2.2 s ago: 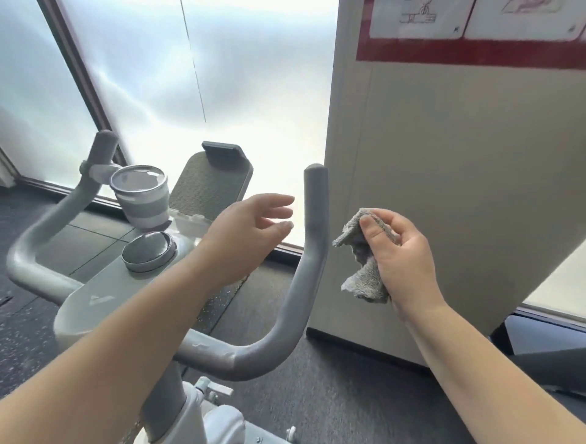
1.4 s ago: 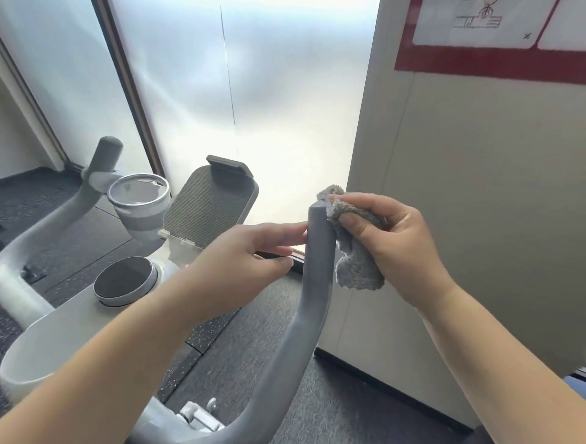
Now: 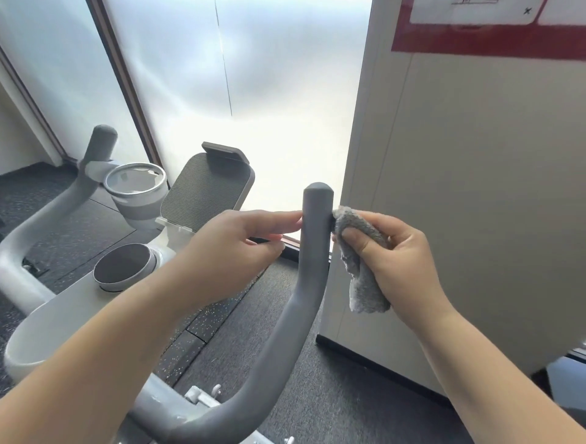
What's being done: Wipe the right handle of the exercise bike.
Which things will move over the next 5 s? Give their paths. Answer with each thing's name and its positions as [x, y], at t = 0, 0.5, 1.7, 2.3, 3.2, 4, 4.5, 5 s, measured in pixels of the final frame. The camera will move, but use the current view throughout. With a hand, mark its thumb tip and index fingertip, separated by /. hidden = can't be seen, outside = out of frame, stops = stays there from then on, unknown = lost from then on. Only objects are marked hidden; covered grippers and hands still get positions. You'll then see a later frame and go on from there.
gray rag: [363, 261] [340, 237] [295, 424] outside outside outside [116, 378] [107, 376]
left hand: [281, 240]/[309, 213] [244, 256]/[272, 236] [190, 349]/[239, 344] [82, 365]/[122, 334] [48, 354]/[76, 327] [48, 356]/[77, 321] [49, 357]/[75, 323] [33, 370]/[74, 331]
right hand: [342, 231]/[340, 215] [319, 223]/[325, 195] [293, 373]/[297, 357] [270, 416]/[277, 401] outside/[155, 431] [40, 397]/[74, 371] [100, 369]/[84, 342] [69, 379]/[78, 351]

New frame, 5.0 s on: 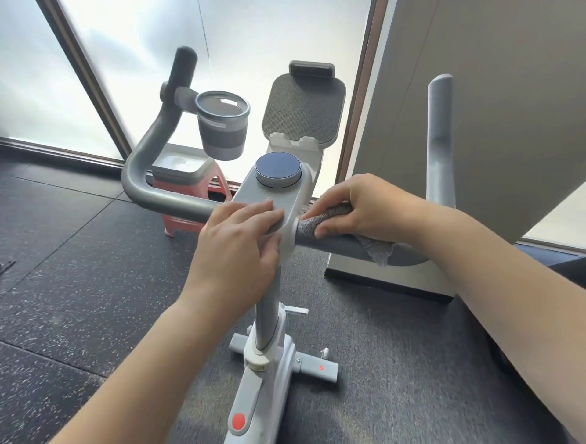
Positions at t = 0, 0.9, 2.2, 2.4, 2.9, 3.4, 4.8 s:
gray rag: [344, 225] [421, 238] [442, 159] [450, 136] [463, 84] [457, 160] [358, 221]
left hand: [277, 236]/[281, 213] [358, 236]/[357, 227] [394, 239]/[387, 231] [389, 238]/[384, 230] [384, 239]/[383, 228] [383, 240]/[382, 229] [293, 211]/[301, 203]
right hand: [311, 235]/[302, 220] [417, 249]/[392, 242] [449, 153]/[439, 159] [459, 128]/[441, 141] [453, 78]/[438, 83] [453, 153]/[432, 166] [306, 206]/[319, 215]

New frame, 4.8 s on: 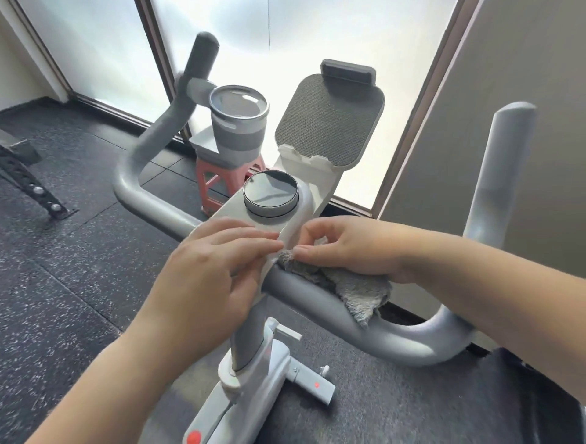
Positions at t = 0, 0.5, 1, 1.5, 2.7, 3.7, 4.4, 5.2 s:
gray rag: [346, 283] [368, 295] [444, 313] [457, 308] [492, 205] [541, 117] [546, 134] [518, 239]
left hand: [262, 256]/[280, 244] [268, 265]/[287, 253] [314, 259]/[327, 254] [321, 269]/[336, 263] [482, 328]/[449, 294] [513, 304]/[496, 265] [517, 307]/[497, 268] [492, 297]/[461, 272]
right hand: [284, 251]/[302, 262] [302, 282]/[316, 273] [399, 333]/[394, 314] [417, 340]/[397, 317] [449, 234]/[431, 229] [486, 124]/[477, 126] [551, 90]/[532, 93] [526, 197]/[529, 197]

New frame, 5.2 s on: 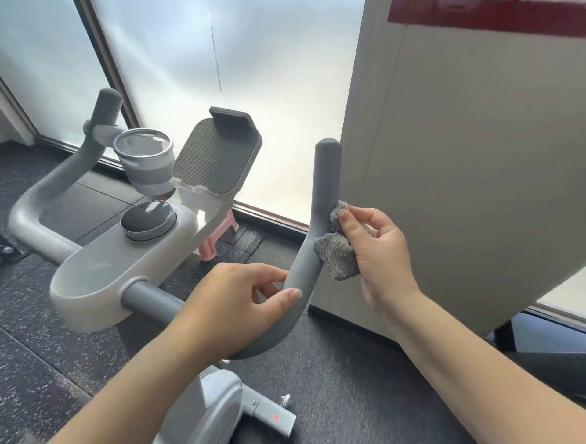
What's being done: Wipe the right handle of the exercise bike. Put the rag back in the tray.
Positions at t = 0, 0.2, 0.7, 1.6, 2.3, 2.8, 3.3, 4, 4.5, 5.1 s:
gray rag: [338, 245] [332, 260] [338, 303] outside outside outside hidden hidden hidden hidden
left hand: [297, 293]/[295, 276] [298, 293]/[294, 275] [298, 290]/[293, 275] outside/[270, 426] outside unknown
right hand: [339, 211]/[341, 211] [335, 226]/[339, 226] [337, 261]/[336, 262] outside outside outside unknown

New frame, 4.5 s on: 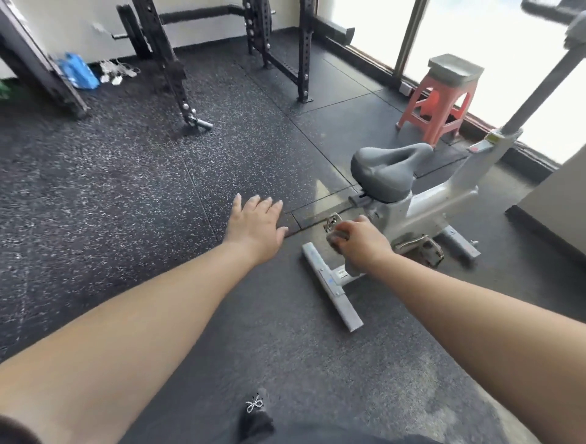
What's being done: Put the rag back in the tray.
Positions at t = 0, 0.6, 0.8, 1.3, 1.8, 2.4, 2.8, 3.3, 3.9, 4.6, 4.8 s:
gray rag: [339, 241] [274, 225] [283, 198] [286, 148] [273, 119] [320, 87] [348, 81] [369, 53] [407, 45] [437, 28] [445, 22]
left hand: [286, 223]/[279, 197] [198, 160]/[197, 147] [218, 138]/[216, 125] [238, 101]/[239, 90] [243, 66]/[246, 59] [306, 43]/[309, 39] [341, 30]/[345, 23] [364, 6]/outside [409, 0]/outside outside outside
right hand: [331, 237]/[334, 236] [265, 207]/[268, 216] [280, 185]/[278, 191] [274, 149]/[283, 143] [266, 109]/[275, 113] [319, 79]/[320, 83] [347, 70]/[350, 77] [373, 46]/[372, 50] [410, 39]/[409, 43] [440, 23]/[439, 26] [449, 16]/[448, 20]

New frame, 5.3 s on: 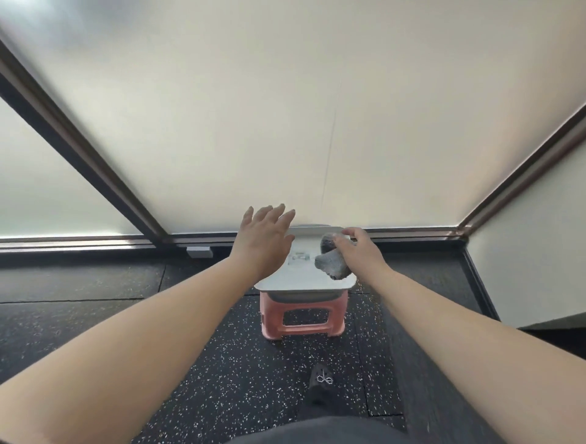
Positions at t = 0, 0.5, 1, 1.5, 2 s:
gray rag: [332, 258] [321, 221] [300, 232] [306, 253] [306, 258]
left hand: [292, 231]/[291, 205] [312, 207]/[316, 214] [298, 221]/[296, 221] [303, 248]/[303, 233] [307, 260]/[307, 244]
right hand: [334, 236]/[339, 232] [329, 201]/[319, 200] [297, 241]/[304, 222] [308, 260]/[311, 249] [311, 268]/[313, 262]

